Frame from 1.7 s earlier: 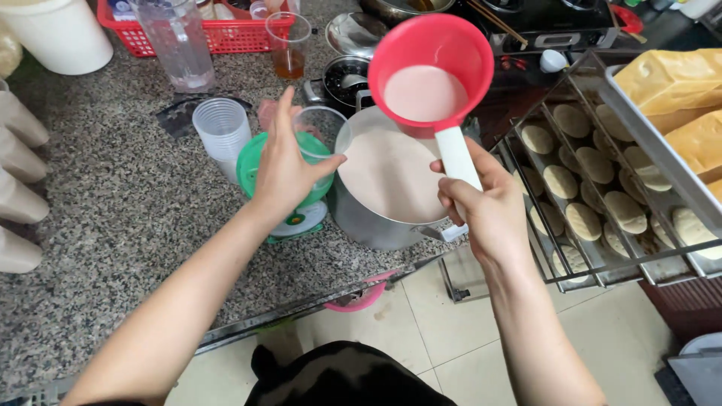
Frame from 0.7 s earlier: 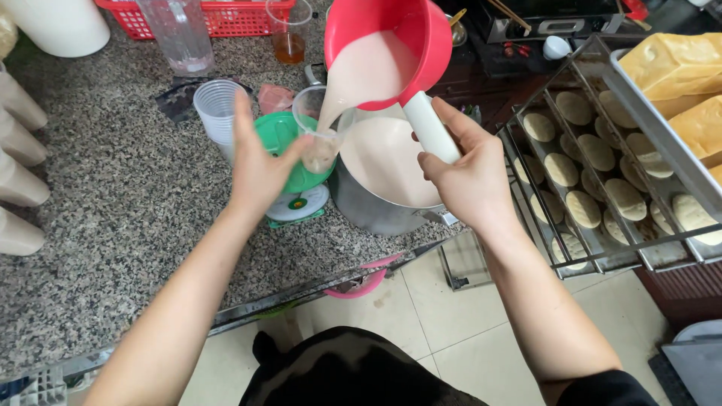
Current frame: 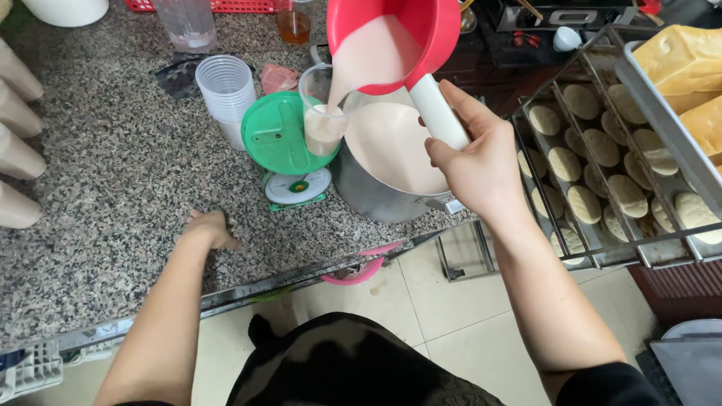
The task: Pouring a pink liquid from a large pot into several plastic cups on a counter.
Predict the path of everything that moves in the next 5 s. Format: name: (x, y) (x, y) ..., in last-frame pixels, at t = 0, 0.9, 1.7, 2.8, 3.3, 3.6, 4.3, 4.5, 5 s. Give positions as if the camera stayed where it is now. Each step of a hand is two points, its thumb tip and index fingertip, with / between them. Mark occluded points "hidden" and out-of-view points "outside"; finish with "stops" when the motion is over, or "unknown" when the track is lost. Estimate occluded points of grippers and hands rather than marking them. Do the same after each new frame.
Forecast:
red plastic scoop with white handle: (393, 41) (391, 48) (387, 56) (409, 59) (431, 144) (422, 147) (415, 111) (421, 121) (408, 114)
clear plastic cup: (325, 111) (325, 111) (325, 111) (325, 111) (325, 111) (335, 113) (62, 220) outside (8, 245)
left hand: (242, 251)/(215, 215) (236, 259)/(215, 209) (235, 259)/(213, 209) (237, 259)/(216, 210) (350, 158)/(323, 145) (355, 130)/(318, 37) (81, 216)/outside (9, 253)/outside (15, 229)/outside
right hand: (429, 145)/(444, 82) (427, 150)/(440, 86) (427, 153)/(437, 92) (441, 153)/(458, 95) (453, 193)/(443, 185) (439, 197)/(430, 186) (389, 131)/(388, 130) (384, 115)/(383, 115) (376, 106)/(375, 104)

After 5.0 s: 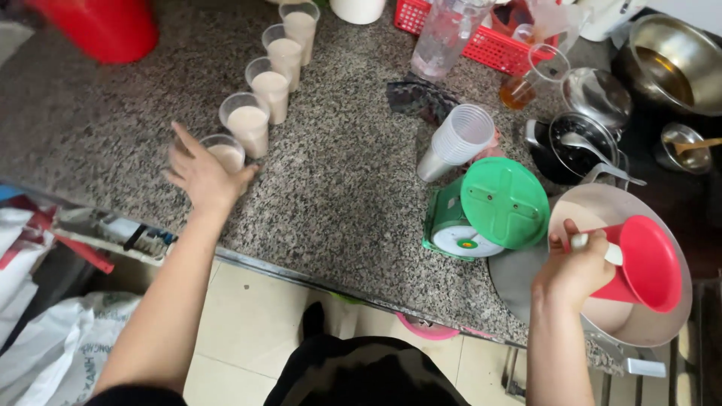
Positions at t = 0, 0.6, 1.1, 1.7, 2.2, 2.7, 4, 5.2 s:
red plastic scoop with white handle: (636, 264) (641, 274) (641, 288) (604, 274) (712, 290) outside outside outside
clear plastic cup: (223, 161) (228, 182) stops
clear plastic cup: (467, 131) (467, 131) (464, 121) (579, 193) (577, 220) (560, 212) (553, 218) (553, 218)
left hand: (255, 170)/(175, 123) (478, 146)/(472, 88) (474, 141)/(452, 82) (591, 214)/(597, 113) (592, 248)/(605, 158) (559, 253)/(541, 150) (350, 251)/(335, 200) (350, 256)/(335, 199)
right hand: (602, 235)/(599, 231) (613, 308)/(624, 295) (620, 344)/(646, 318) (626, 334)/(613, 321) outside outside outside outside

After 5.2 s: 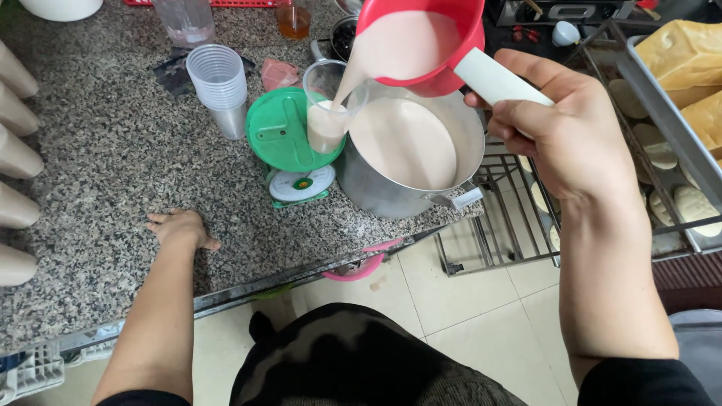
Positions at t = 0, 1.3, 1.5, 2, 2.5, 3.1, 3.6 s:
red plastic scoop with white handle: (420, 43) (420, 57) (420, 56) (421, 56) (444, 104) (417, 120) (414, 111)
clear plastic cup: (333, 107) (333, 107) (333, 107) (333, 107) (333, 107) (346, 94) (114, 19)
left hand: (220, 250)/(171, 208) (221, 251)/(171, 210) (221, 252)/(172, 211) (222, 252)/(170, 211) (224, 183)/(174, 154) (361, 104)/(325, 4) (133, 6)/outside
right hand: (501, 112)/(492, 53) (497, 115)/(490, 58) (495, 115)/(487, 58) (513, 106)/(494, 66) (495, 154)/(481, 124) (425, 152)/(430, 131) (403, 129)/(414, 119)

